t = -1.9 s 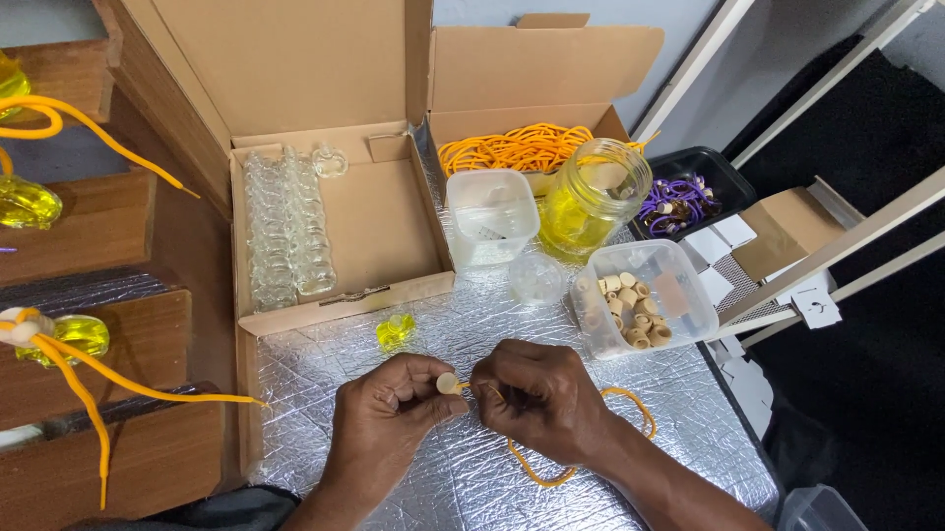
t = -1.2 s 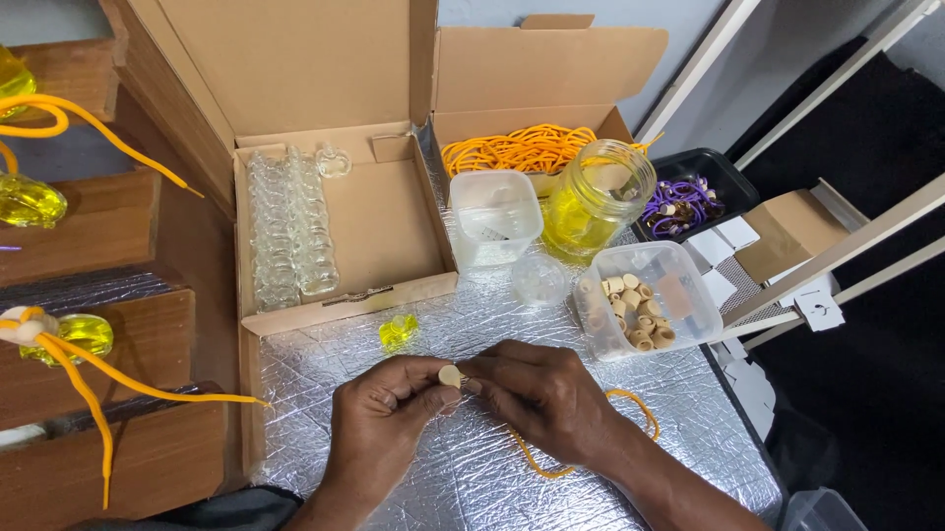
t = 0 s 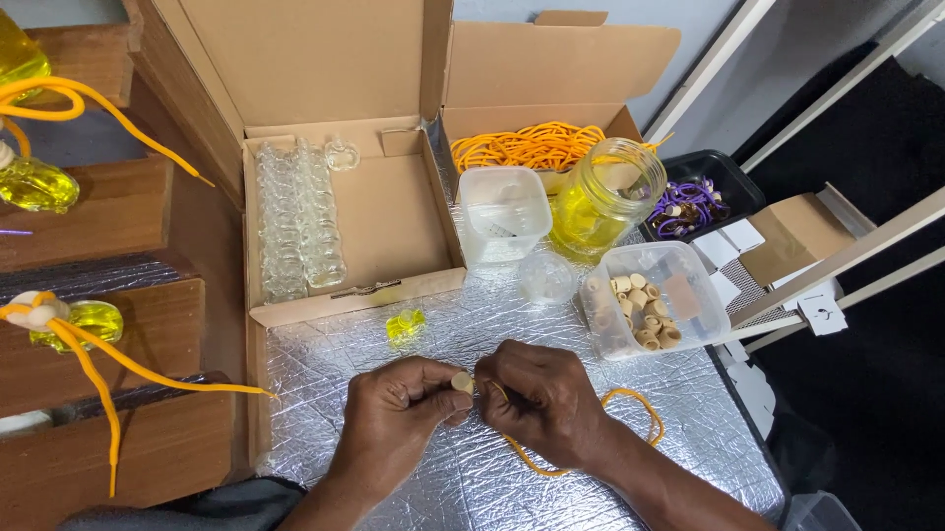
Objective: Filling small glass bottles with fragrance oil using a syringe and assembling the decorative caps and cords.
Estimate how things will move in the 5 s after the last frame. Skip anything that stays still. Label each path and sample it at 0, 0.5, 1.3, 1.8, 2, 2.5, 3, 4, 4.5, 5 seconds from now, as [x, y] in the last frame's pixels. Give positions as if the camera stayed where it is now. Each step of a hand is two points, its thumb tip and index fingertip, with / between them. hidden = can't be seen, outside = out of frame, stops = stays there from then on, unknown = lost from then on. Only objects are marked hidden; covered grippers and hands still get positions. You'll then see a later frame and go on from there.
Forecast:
left hand: [470, 399]/[470, 382] [473, 401]/[468, 384] [465, 390]/[466, 358] [476, 407]/[465, 384] [478, 406]/[465, 386] [486, 408]/[466, 392] [482, 405]/[458, 395] [477, 398]/[479, 370] [476, 404]/[477, 382] [474, 396]/[472, 375]
right hand: [481, 379]/[479, 389] [477, 380]/[478, 390] [517, 361]/[509, 372] [502, 385]/[495, 397] [501, 385]/[494, 395] [500, 382]/[489, 396] [502, 384]/[493, 396] [502, 380]/[492, 391] [485, 379]/[488, 388] [485, 376]/[472, 374]

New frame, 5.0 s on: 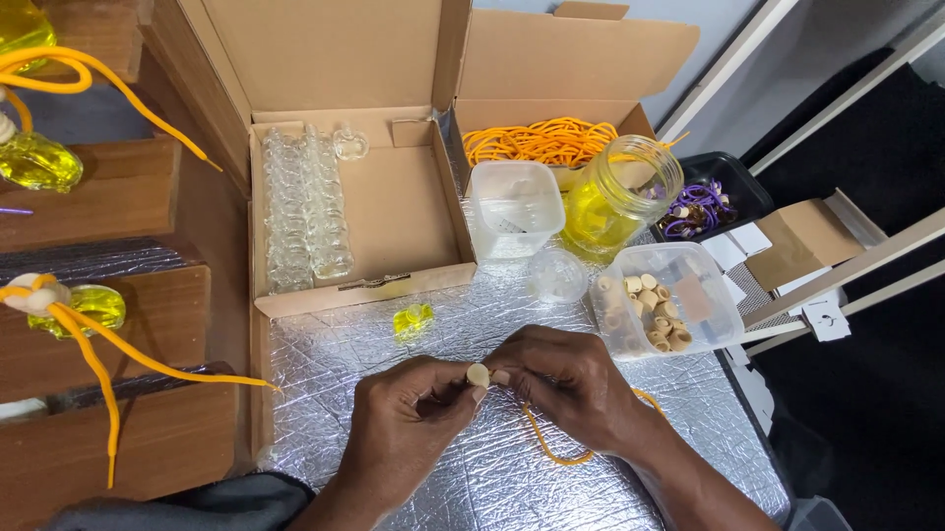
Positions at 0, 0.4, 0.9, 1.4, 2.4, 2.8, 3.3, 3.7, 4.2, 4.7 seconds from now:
ribbed wooden cap: [478, 376] [477, 376] [496, 385] [533, 356] [531, 367] [514, 414] [484, 392] [482, 392] [454, 368] [369, 328]
orange cord: [567, 462] [566, 460] [572, 475] [485, 367] [514, 417] [512, 445] [525, 428] [503, 406] [476, 384] [432, 353]
left hand: [483, 395]/[482, 373] [479, 391]/[485, 372] [474, 395]/[477, 383] [431, 393]/[433, 392] outside [480, 415]/[491, 370] [459, 400]/[468, 353] [457, 396]/[474, 363] [434, 373]/[447, 341] [364, 331]/[365, 299]
right hand: [498, 375]/[484, 372] [491, 382]/[481, 367] [486, 398]/[476, 374] [507, 371]/[504, 354] [507, 367]/[492, 342] [501, 407]/[504, 386] [493, 406]/[492, 401] [500, 396]/[501, 400] [504, 387]/[491, 374] [509, 380]/[490, 394]

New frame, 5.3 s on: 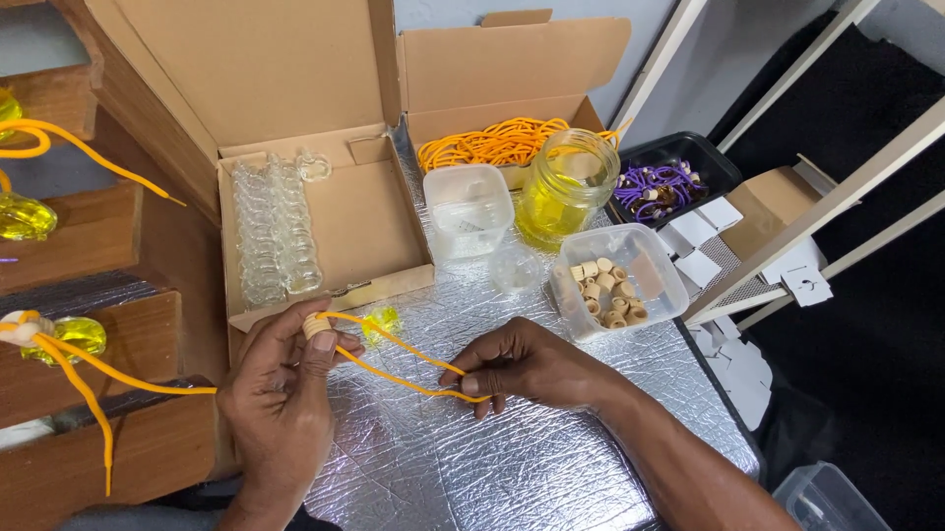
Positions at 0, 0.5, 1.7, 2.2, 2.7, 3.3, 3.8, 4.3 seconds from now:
ribbed wooden cap: [316, 326] [266, 313] [318, 399] stops
orange cord: [391, 354] [361, 345] [357, 375] [354, 379] [438, 405] [420, 412] [423, 430] [424, 432]
left hand: [321, 329]/[324, 305] [275, 314]/[277, 296] [447, 421]/[437, 362] [459, 416]/[440, 361] [462, 411]/[451, 426] [419, 375]/[419, 410] [430, 386]/[443, 415] [432, 386]/[439, 418]
right hand: [461, 387]/[444, 389] [473, 389]/[447, 394] [454, 399]/[467, 415] [451, 379]/[439, 389] [444, 385]/[450, 378] [453, 377]/[444, 371] stops

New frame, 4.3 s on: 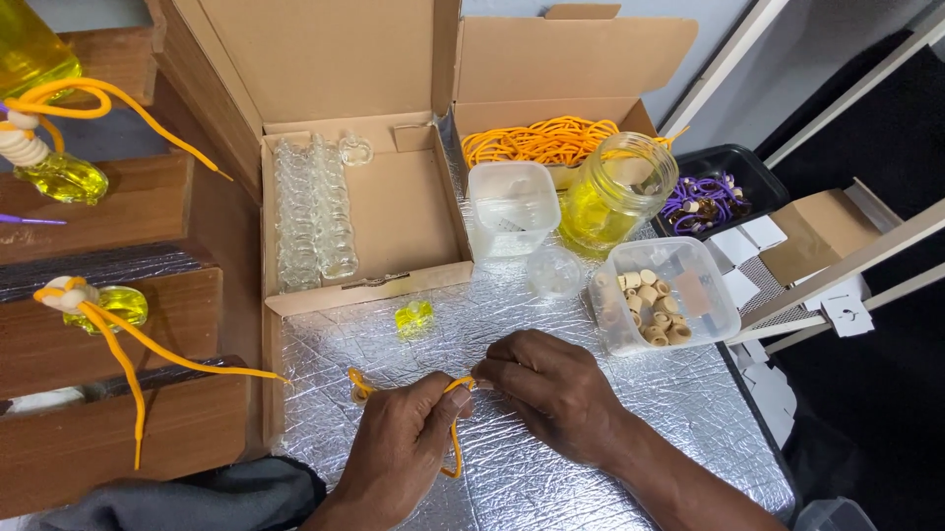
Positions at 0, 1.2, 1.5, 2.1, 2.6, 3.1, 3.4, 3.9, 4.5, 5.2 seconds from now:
orange cord: [455, 435] [490, 359] [421, 376] [374, 367] [368, 366] [353, 372] stops
left hand: [464, 387]/[466, 420] [374, 387]/[383, 385] [340, 394]/[330, 402] [467, 413]/[468, 391] [464, 404]/[470, 388] [474, 401]/[479, 402] [476, 399]/[468, 424] [475, 397]/[470, 420] stops
right hand: [487, 381]/[475, 371] [664, 307]/[647, 323] [590, 353]/[541, 349] [501, 402]/[495, 408] [537, 358]/[534, 352] [640, 321]/[611, 312] [648, 304]/[634, 300] [634, 303]/[632, 299] [638, 333]/[637, 316] [642, 322]/[632, 320]

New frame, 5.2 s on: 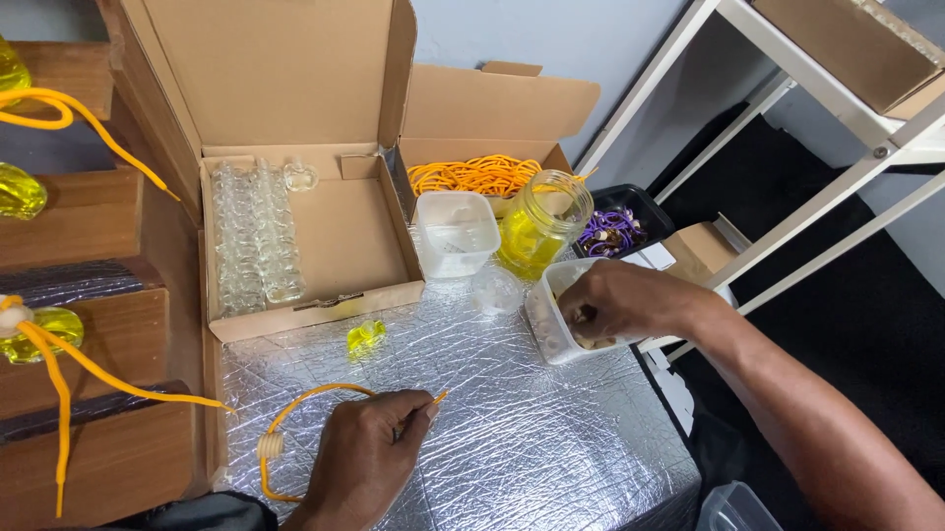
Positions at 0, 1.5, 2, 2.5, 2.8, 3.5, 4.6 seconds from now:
ribbed wooden cap: [270, 444] [270, 444] [270, 444] [270, 444] [270, 444] [270, 444] [405, 404]
orange cord: [301, 397] [286, 403] [285, 403] [285, 401] [289, 396] [287, 403] [557, 388]
small wooden bead: hidden [428, 370] [428, 367] [426, 370] [418, 379] [422, 386] [423, 402]
left hand: [433, 410]/[429, 428] [416, 390]/[427, 390] [414, 390]/[427, 392] [417, 390]/[430, 383] [415, 389]/[424, 382] [425, 396]/[426, 386] [423, 413]/[428, 393]
right hand: [575, 330]/[565, 329] [432, 382]/[421, 367] [432, 374]/[417, 369] [430, 379]/[419, 369] [421, 389]/[411, 376] [430, 384]/[430, 384] [697, 350]/[680, 349]

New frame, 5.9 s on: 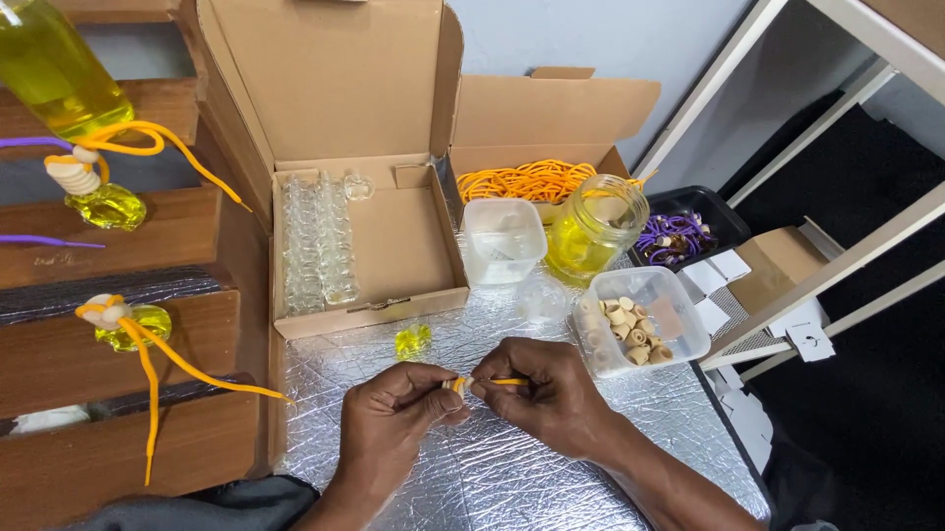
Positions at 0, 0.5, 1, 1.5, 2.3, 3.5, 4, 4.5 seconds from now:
ribbed wooden cap: [449, 385] [442, 381] [445, 384] [447, 388] [435, 399] hidden [473, 337] [480, 401]
orange cord: [506, 382] [503, 389] [498, 384] [501, 385] [499, 397] [570, 372] [488, 338] [480, 399]
left hand: [459, 401]/[453, 378] [450, 390]/[446, 372] [458, 400]/[448, 375] [462, 400]/[450, 380] [465, 406]/[469, 398] [454, 399]/[445, 352] [419, 356]/[396, 336] [423, 355]/[412, 329]
right hand: [474, 389]/[478, 390] [471, 395]/[467, 387] [477, 390]/[460, 367] [476, 391]/[462, 384] [470, 406]/[468, 402] [456, 421]/[439, 385] [466, 354]/[467, 331] [470, 403]/[471, 393]

